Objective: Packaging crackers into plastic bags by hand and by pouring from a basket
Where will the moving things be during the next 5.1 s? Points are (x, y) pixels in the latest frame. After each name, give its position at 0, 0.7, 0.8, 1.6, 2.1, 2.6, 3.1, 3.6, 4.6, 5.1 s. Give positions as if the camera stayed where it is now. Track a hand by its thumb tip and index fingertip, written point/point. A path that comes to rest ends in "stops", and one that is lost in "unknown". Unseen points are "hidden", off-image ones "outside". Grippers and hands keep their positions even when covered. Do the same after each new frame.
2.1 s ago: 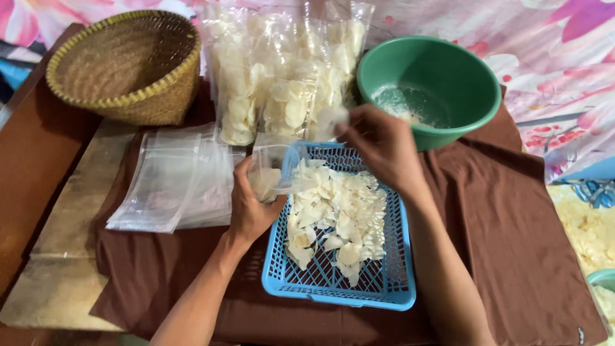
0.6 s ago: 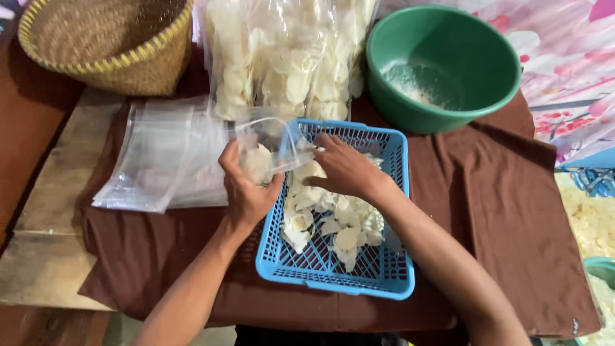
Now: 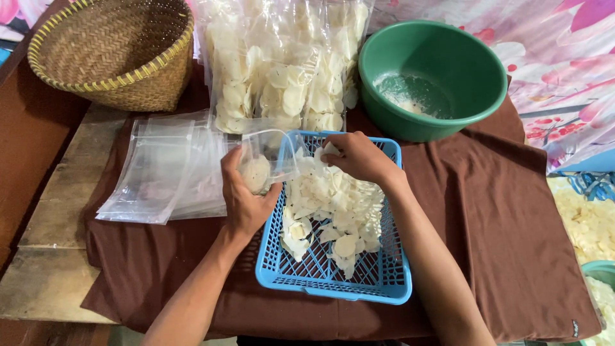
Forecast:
clear plastic zip bag with a few crackers: (263, 163) (277, 168) (277, 166) (273, 166) (275, 165) (273, 165) (274, 165) stops
thin white cracker: (329, 153) (305, 155) hidden hidden hidden hidden hidden hidden hidden hidden
left hand: (282, 175)/(242, 149) (287, 180)/(255, 145) (284, 182)/(254, 144) (293, 185)/(248, 141) (294, 183)/(253, 142) stops
right hand: (327, 160)/(324, 155) (318, 151)/(309, 144) (308, 147)/(296, 132) (348, 190)/(360, 166) (339, 168)/(334, 152) (340, 157)/(337, 155) (336, 182)/(339, 171) (345, 173)/(334, 165) (332, 143)/(329, 134) (336, 188)/(331, 182)

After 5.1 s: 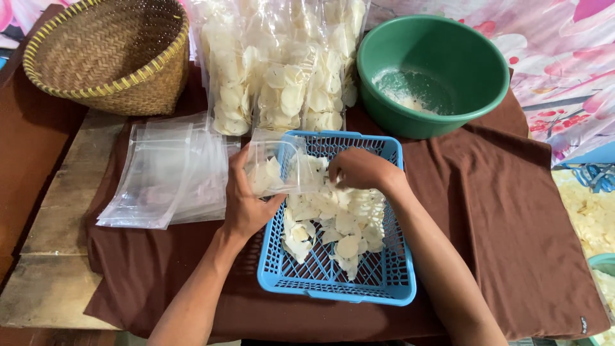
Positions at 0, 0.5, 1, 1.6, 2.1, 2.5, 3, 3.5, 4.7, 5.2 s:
clear plastic zip bag with a few crackers: (275, 168) (270, 166) (270, 165) (273, 170) (260, 164) (274, 163) (273, 163) (273, 161) (273, 162) (255, 162)
thin white cracker: hidden hidden (317, 146) (289, 152) hidden hidden hidden hidden hidden hidden
left hand: (292, 186)/(251, 146) (288, 184)/(249, 146) (291, 184)/(250, 145) (286, 188)/(253, 144) (286, 176)/(241, 148) (288, 180)/(251, 144) (287, 180)/(249, 145) (287, 180)/(250, 145) (287, 178)/(246, 145) (280, 170)/(225, 149)
right hand: (335, 187)/(330, 181) (326, 185)/(315, 169) (323, 149)/(324, 142) (297, 161)/(285, 141) (316, 191)/(308, 155) (316, 196)/(308, 179) (332, 158)/(327, 154) (326, 182)/(318, 172) (311, 148)/(301, 135) (351, 242)/(329, 170)

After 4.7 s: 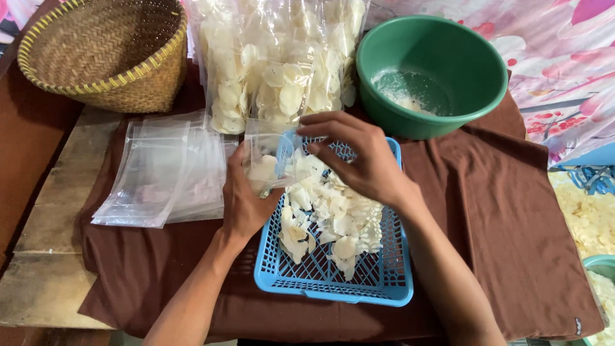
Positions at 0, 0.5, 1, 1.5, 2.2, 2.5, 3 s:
clear plastic zip bag with a few crackers: (270, 161) (252, 161) (257, 163) (260, 163) (272, 164) (271, 168) (269, 172)
thin white cracker: hidden hidden hidden hidden (328, 178) (329, 167) (321, 137)
loose pile of white crackers: (332, 210) (327, 203) (326, 198) (328, 206) stops
left hand: (285, 177)/(243, 143) (277, 169)/(221, 147) (278, 174)/(230, 146) (279, 174)/(232, 146) (290, 185)/(245, 140) (293, 186)/(242, 138) (292, 191)/(252, 151)
right hand: (310, 147)/(299, 134) (348, 242)/(327, 169) (333, 186)/(324, 169) (341, 156)/(337, 153) (324, 185)/(324, 184) (314, 170)/(322, 168) (333, 139)/(330, 125)

